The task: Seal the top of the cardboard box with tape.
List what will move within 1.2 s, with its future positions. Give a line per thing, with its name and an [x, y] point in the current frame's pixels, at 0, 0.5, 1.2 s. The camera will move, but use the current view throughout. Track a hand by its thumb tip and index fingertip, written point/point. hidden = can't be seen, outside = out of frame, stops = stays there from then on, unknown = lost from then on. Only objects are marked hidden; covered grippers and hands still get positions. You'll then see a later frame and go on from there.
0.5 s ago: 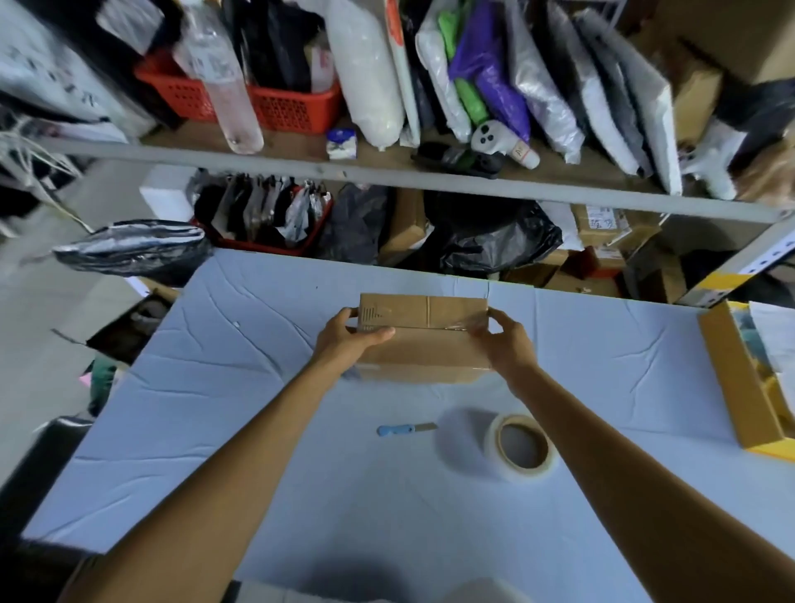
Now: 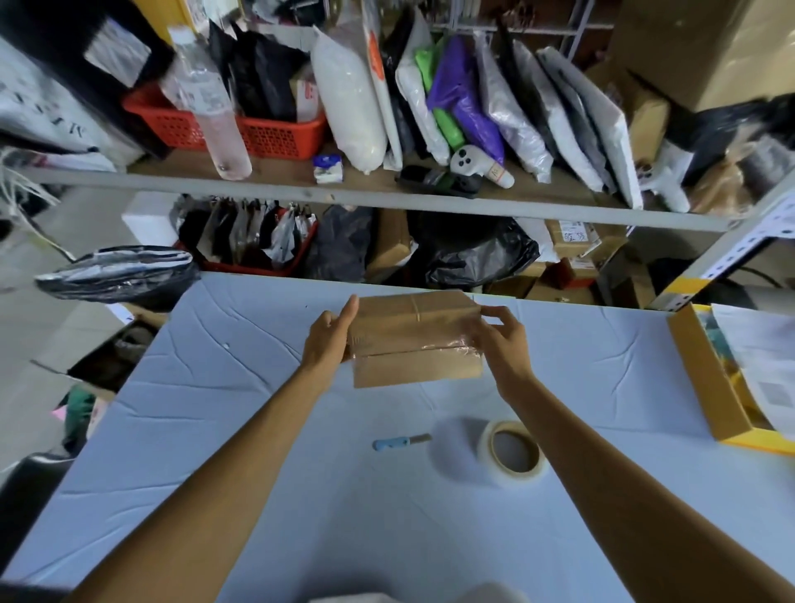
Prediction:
small brown cardboard box: [416, 338] [419, 304] [411, 341]
left hand: [358, 293]/[350, 327] [371, 334]/[358, 309] [372, 371]/[354, 344]
right hand: [467, 319]/[472, 314] [467, 332]/[481, 305] [440, 384]/[466, 372]

